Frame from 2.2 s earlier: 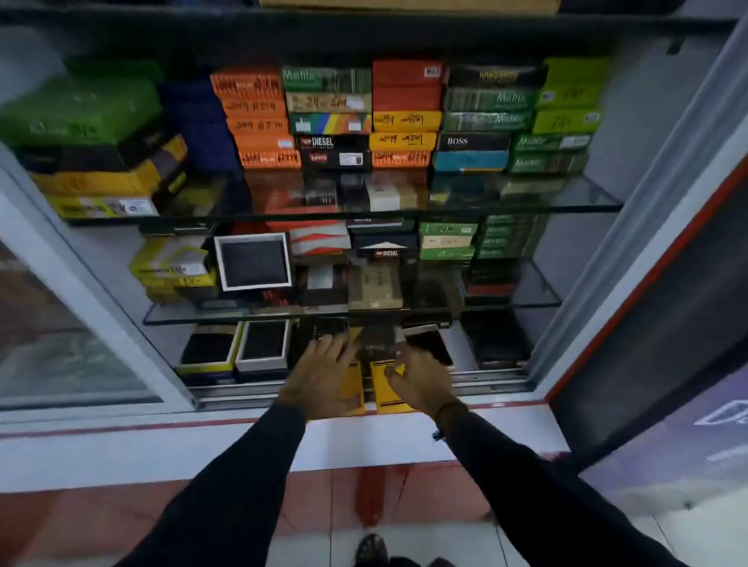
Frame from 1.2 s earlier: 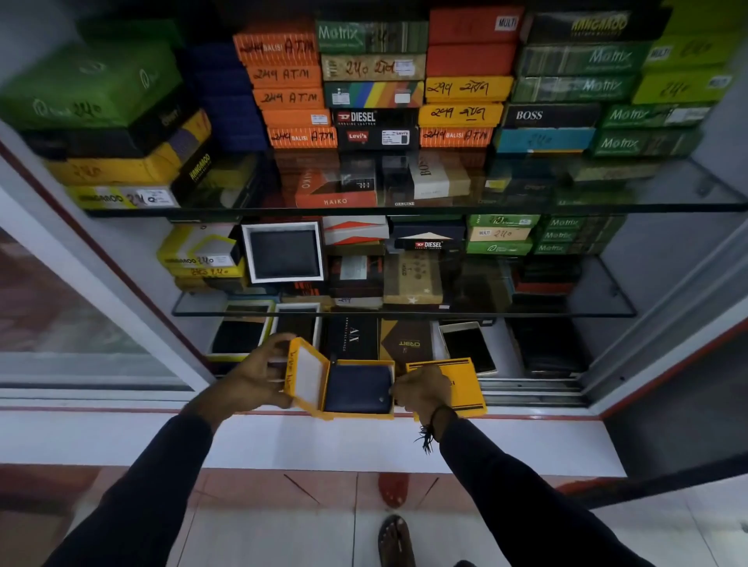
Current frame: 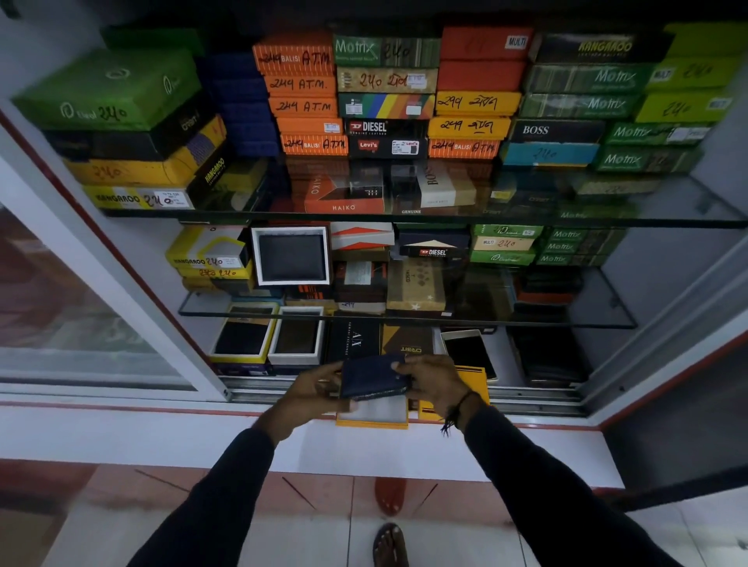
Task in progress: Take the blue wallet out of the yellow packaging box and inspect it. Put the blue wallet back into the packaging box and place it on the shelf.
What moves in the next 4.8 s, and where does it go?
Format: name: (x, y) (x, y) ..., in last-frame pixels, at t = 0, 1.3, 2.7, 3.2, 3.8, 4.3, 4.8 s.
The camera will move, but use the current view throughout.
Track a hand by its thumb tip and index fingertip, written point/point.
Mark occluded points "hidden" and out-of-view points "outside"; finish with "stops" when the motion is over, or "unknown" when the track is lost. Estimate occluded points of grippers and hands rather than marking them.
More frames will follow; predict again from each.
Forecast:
blue wallet: (374, 376) (384, 351) (402, 391) (371, 389) (384, 376) (373, 395) (375, 400)
left hand: (352, 413)/(354, 366) (360, 361)/(361, 350) (372, 412)/(375, 363) (355, 392)/(349, 372) (361, 395)/(365, 381) (355, 386)/(348, 393) (348, 402)/(347, 406)
right hand: (390, 369)/(398, 364) (421, 360)/(420, 362) (430, 367)/(414, 378) (381, 384)/(394, 383) (413, 388)/(403, 369) (397, 393)/(402, 385) (400, 405)/(407, 390)

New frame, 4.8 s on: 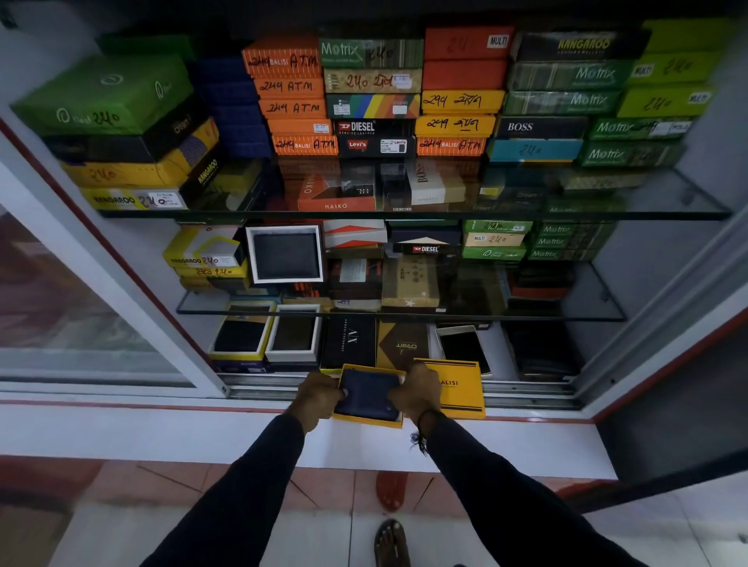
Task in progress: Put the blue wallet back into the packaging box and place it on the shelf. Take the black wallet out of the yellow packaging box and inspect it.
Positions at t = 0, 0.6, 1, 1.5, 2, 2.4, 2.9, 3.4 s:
blue wallet: (369, 394) (391, 306) (400, 253) stops
yellow wallet box: (370, 397) (393, 308) (402, 252) stops
yellow wallet box: (450, 387) (450, 387) (450, 387) (450, 387) (452, 386) (448, 390) (435, 392) (416, 393)
black wallet: hidden hidden hidden hidden hidden hidden (439, 391) (414, 391)
left hand: (343, 396)/(342, 401) (354, 312)/(358, 304) (365, 253)/(365, 246) (406, 319)/(408, 308) (467, 426)/(473, 359) (460, 409)/(463, 341) (365, 430)/(359, 362) (398, 425)/(399, 374)
right hand: (393, 398)/(401, 384) (420, 296)/(433, 293) (423, 246)/(437, 240) (480, 296)/(478, 300) (494, 396)/(484, 399) (477, 394)/(476, 396) (460, 391)/(462, 394) (434, 386)/(443, 374)

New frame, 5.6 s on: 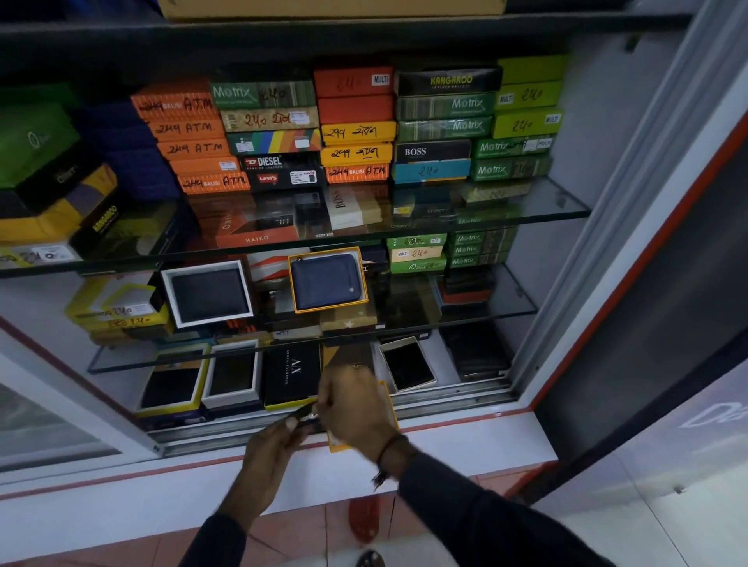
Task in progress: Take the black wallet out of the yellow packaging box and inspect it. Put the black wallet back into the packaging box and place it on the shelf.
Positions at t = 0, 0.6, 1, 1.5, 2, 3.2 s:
yellow wallet box: (358, 428) (358, 428) (358, 428) (358, 428) (357, 416) (403, 342)
black wallet: (306, 415) (363, 391) (357, 396) (363, 403) (359, 415) (402, 341)
left hand: (293, 423)/(307, 421) (338, 422)/(345, 391) (343, 419)/(333, 365) (350, 411)/(340, 393) (343, 406)/(333, 415) (391, 354)/(369, 332)
right hand: (321, 399)/(319, 401) (372, 387)/(364, 384) (382, 397)/(376, 380) (390, 399)/(387, 376) (373, 401)/(386, 392) (427, 339)/(448, 338)

